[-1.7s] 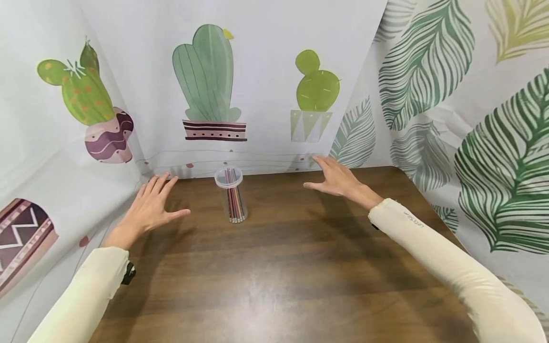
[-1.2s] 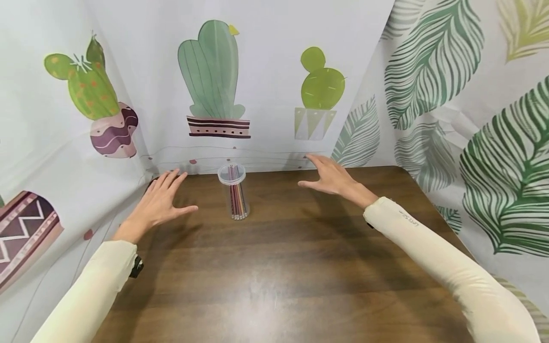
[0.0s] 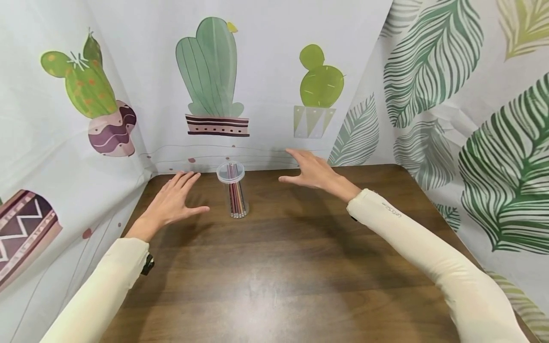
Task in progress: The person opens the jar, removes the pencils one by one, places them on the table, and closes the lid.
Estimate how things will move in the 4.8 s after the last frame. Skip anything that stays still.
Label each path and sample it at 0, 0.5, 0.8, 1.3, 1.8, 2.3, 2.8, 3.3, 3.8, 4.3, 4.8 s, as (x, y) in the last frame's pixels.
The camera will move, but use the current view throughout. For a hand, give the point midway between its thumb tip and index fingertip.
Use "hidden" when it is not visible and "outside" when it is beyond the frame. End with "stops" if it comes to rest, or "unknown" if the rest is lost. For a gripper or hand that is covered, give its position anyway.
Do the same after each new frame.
left hand: (204, 191) (208, 194) (212, 195) (217, 195) (222, 193) (223, 192) (225, 191) (227, 193) stops
right hand: (283, 163) (272, 164) (266, 165) (258, 166) (250, 167) (238, 168) (232, 171) stops

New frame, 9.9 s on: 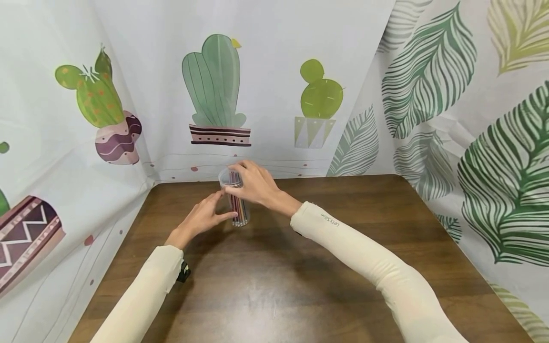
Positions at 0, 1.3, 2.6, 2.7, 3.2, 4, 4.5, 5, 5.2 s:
clear round plastic lid: (232, 177) (255, 173) (261, 204) (260, 206) (261, 212) stops
right hand: (227, 177) (251, 173) (257, 207) (257, 208) (258, 215) (258, 219) (259, 216) (259, 200) (258, 195)

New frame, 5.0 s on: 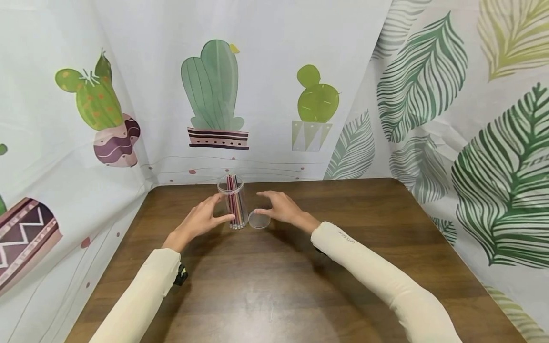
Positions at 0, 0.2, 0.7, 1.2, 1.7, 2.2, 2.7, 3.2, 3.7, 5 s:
pink pencil: hidden hidden hidden hidden hidden hidden hidden hidden (234, 203) (234, 186)
right hand: (256, 203) (256, 197) (252, 184) (249, 173) (239, 172) (231, 178) (230, 179) (231, 180) (230, 182) (228, 160)

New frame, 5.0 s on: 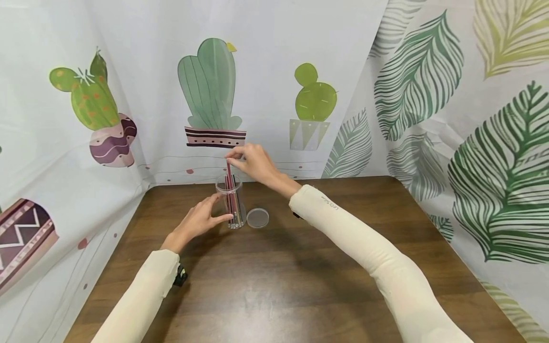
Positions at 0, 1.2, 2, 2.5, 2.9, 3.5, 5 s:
pink pencil: (232, 186) (236, 152) (257, 168) (264, 189) (268, 202) (270, 207) (270, 227)
right hand: (226, 159) (234, 116) (255, 132) (262, 156) (265, 170) (269, 177) (270, 201)

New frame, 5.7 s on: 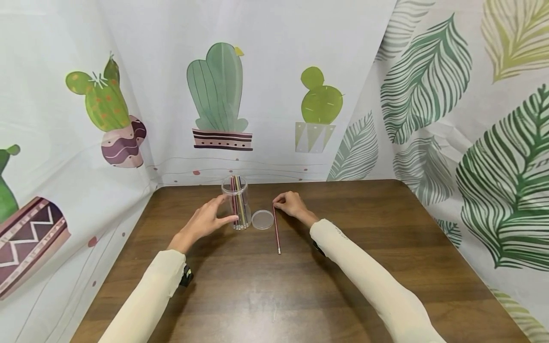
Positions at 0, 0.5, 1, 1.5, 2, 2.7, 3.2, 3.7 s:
right hand: (274, 204) (274, 203) (266, 192) (255, 178) (245, 174) (233, 179) stops

